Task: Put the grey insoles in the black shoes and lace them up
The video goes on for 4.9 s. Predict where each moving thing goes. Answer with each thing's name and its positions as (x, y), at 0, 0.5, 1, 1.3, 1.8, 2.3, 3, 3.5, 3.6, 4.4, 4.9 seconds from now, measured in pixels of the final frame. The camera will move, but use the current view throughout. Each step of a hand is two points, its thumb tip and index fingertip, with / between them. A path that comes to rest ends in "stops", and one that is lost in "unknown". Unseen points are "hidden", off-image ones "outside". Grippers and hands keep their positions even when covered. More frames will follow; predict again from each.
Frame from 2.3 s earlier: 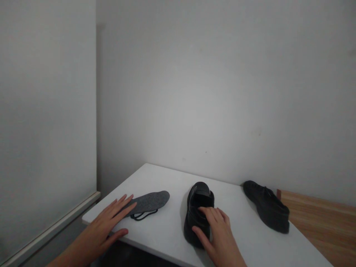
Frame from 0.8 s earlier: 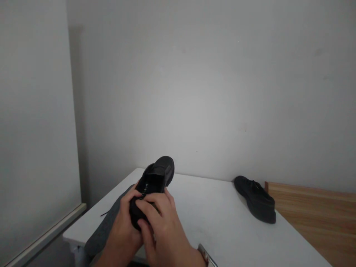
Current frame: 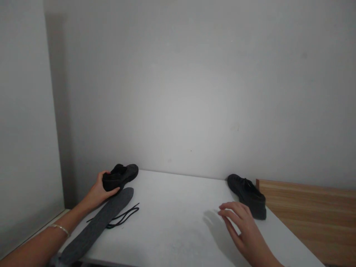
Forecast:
black shoe: (248, 195) (242, 192) (235, 194) (204, 201) (189, 204) (189, 216) stops
black shoelace: (246, 182) (246, 182) (246, 182) (246, 182) (246, 182) (195, 188) (192, 193) (195, 191) (195, 191) (193, 192) (193, 195)
left hand: (121, 183)/(112, 173) (119, 187)/(111, 168) (130, 167)/(129, 156) (173, 186)/(177, 178) (187, 193)/(189, 188) (188, 197)/(194, 194) (190, 194)/(190, 193) (191, 194)/(190, 194) (191, 194)/(190, 193) (183, 188)/(182, 194) (184, 191)/(181, 192)
right hand: (227, 220)/(219, 214) (247, 201)/(248, 192) (233, 189)/(234, 189) (201, 210)/(201, 214) (182, 217)/(181, 224) (197, 182)/(195, 187) (191, 197)/(193, 190) (197, 187)/(198, 190) (198, 186)/(199, 189) (199, 183)/(199, 188) (195, 191)/(197, 192)

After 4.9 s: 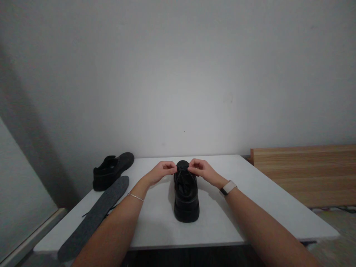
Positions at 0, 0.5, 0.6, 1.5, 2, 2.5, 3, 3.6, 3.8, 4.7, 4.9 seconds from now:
black shoelace: (184, 173) (184, 172) (183, 172) (184, 171) (184, 171) (184, 171) (183, 171) (186, 168) (189, 167) (188, 171) (185, 170)
left hand: (178, 171)/(175, 172) (179, 171)/(177, 171) (179, 169)/(177, 170) (174, 164)/(174, 168) (178, 171)/(176, 170) (179, 169)/(176, 169) (177, 166)/(175, 166) (172, 161)/(172, 161) (178, 170)/(176, 169) (170, 158)/(168, 172) (177, 167)/(175, 168)
right hand: (188, 169)/(191, 170) (188, 165)/(191, 167) (188, 165)/(190, 165) (193, 162)/(191, 168) (189, 168)/(192, 169) (189, 166)/(192, 168) (191, 165)/(192, 165) (200, 156)/(201, 156) (206, 151)/(204, 154) (192, 167)/(193, 169) (192, 169)/(192, 170)

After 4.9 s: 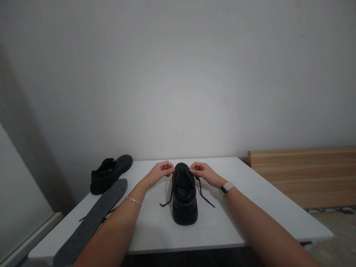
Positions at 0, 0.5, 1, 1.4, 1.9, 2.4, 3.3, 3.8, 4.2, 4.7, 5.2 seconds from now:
black shoelace: (184, 173) (184, 173) (184, 172) (183, 171) (184, 169) (185, 167) (186, 164) (179, 165) (179, 163) (177, 167) (186, 169)
left hand: (175, 170)/(174, 171) (177, 169)/(174, 171) (176, 171)/(175, 168) (177, 171)/(175, 171) (174, 167)/(172, 169) (169, 163)/(169, 158) (163, 160)/(168, 155) (159, 159)/(162, 159) (153, 154)/(162, 150) (152, 161)/(160, 169) (160, 156)/(160, 170)
right hand: (190, 171)/(191, 172) (189, 168)/(192, 170) (191, 166)/(191, 166) (190, 169)/(191, 169) (193, 164)/(193, 167) (199, 159)/(199, 160) (213, 151)/(210, 152) (194, 164)/(193, 166) (189, 169)/(189, 171) (189, 168)/(190, 169) (192, 164)/(192, 162)

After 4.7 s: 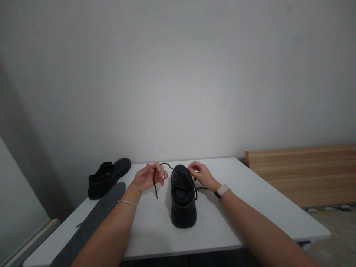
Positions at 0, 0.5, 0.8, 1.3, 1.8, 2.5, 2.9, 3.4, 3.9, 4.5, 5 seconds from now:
black shoelace: (175, 169) (185, 171) (186, 164) (185, 166) (181, 165) (178, 163) (176, 170) (176, 160) (176, 164) (135, 173) (119, 204)
left hand: (150, 163)/(158, 171) (159, 159)/(158, 172) (173, 172)/(174, 170) (178, 173)/(178, 171) (172, 166)/(172, 170) (161, 162)/(160, 162) (173, 174)/(173, 177) (156, 159)/(154, 164) (156, 148)/(157, 153) (138, 158)/(135, 165) (124, 189)/(122, 186)
right hand: (188, 169)/(188, 171) (190, 166)/(190, 164) (193, 166)/(192, 159) (192, 170)/(190, 159) (193, 163)/(190, 159) (194, 168)/(193, 165) (192, 174)/(191, 170) (197, 161)/(196, 161) (200, 149)/(197, 149) (182, 174)/(179, 163) (184, 190)/(181, 174)

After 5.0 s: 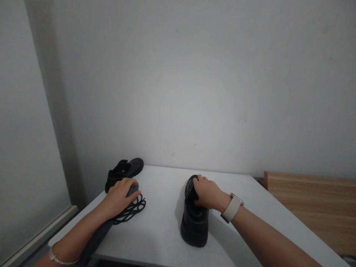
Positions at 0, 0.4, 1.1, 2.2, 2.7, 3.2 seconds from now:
black shoe: (195, 211) (195, 211) (199, 212) (203, 212) (203, 213) hidden
black shoelace: (135, 205) (119, 211) stops
left hand: (140, 190)/(138, 187) (186, 190)/(188, 181) (193, 176)/(191, 179) stops
right hand: (197, 202)/(195, 185) (199, 188)/(197, 186) (204, 176)/(201, 176) (203, 207)/(201, 209) (203, 176)/(200, 181) (142, 186)/(136, 186)

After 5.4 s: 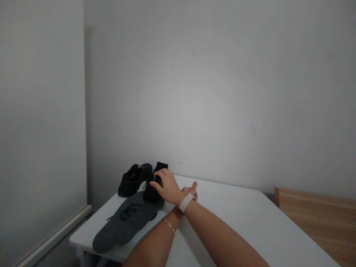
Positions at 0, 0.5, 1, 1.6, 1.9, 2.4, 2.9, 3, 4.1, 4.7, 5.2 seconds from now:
left hand: (197, 184)/(198, 195) (193, 175)/(198, 181) unknown
right hand: (153, 181)/(155, 176) (197, 197)/(194, 193) (195, 203)/(197, 199) (196, 198)/(198, 197) (197, 197)/(197, 200) (205, 189)/(204, 197) (204, 189)/(204, 197) (204, 189)/(205, 196) (205, 191)/(208, 192) stops

